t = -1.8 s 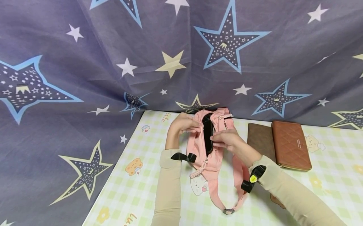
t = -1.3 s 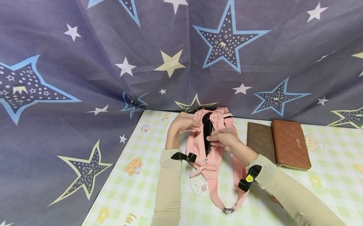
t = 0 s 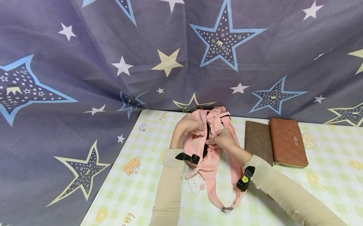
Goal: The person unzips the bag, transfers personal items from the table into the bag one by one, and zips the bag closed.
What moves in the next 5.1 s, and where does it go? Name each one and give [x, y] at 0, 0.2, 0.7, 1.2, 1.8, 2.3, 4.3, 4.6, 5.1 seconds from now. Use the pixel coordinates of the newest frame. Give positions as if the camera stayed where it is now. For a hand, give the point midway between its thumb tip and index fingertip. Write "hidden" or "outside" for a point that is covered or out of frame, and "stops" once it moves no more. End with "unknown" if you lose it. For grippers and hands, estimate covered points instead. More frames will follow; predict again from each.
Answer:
pink waist bag: [206, 142] [207, 142] [207, 142] [206, 141] [205, 140] [205, 141] [217, 125] stops
black smartphone: [206, 138] hidden hidden hidden hidden hidden [217, 127] stops
left hand: [199, 129] [201, 131] [199, 129] [195, 114] [198, 113] [196, 113] [184, 124] [185, 118] [185, 120]
right hand: [203, 140] [204, 141] [209, 140] [212, 162] [206, 162] [208, 162] [243, 115] stops

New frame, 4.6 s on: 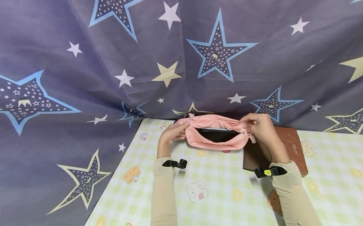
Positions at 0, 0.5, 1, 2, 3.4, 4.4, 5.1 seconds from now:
right hand: [240, 123] [240, 125] [240, 131] [237, 127] [240, 130] stops

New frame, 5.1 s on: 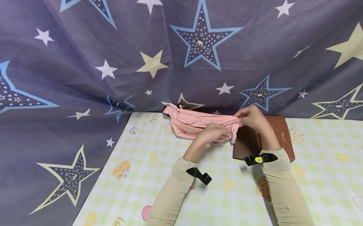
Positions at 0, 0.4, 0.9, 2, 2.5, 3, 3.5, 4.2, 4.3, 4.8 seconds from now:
left hand: [225, 131] [231, 134] [236, 133] [239, 132] [236, 134] [235, 140] [221, 133] [209, 126] [208, 126] [204, 125]

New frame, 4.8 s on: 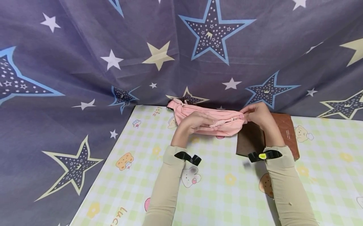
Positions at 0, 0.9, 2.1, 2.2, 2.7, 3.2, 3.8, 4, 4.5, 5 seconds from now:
left hand: [209, 121] [194, 120] [189, 117] [187, 117] [182, 116] [176, 109] [169, 106] [169, 108] [161, 109] [169, 114]

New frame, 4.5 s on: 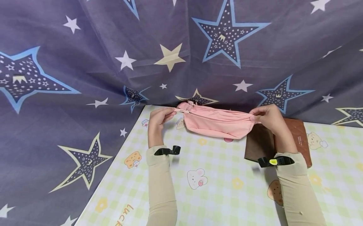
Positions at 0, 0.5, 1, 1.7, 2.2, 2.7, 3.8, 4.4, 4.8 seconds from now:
left hand: [171, 109] [178, 115] [180, 109] [178, 120] [171, 114] [174, 115] [179, 115] stops
right hand: [245, 116] [244, 116] [244, 113] [248, 121] [249, 123] [247, 124] [247, 119] stops

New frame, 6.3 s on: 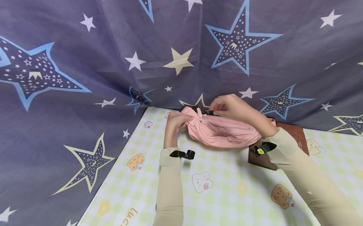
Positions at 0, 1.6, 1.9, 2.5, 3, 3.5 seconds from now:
right hand: [208, 112] [201, 119] [201, 116] [205, 120] [210, 121] [212, 120]

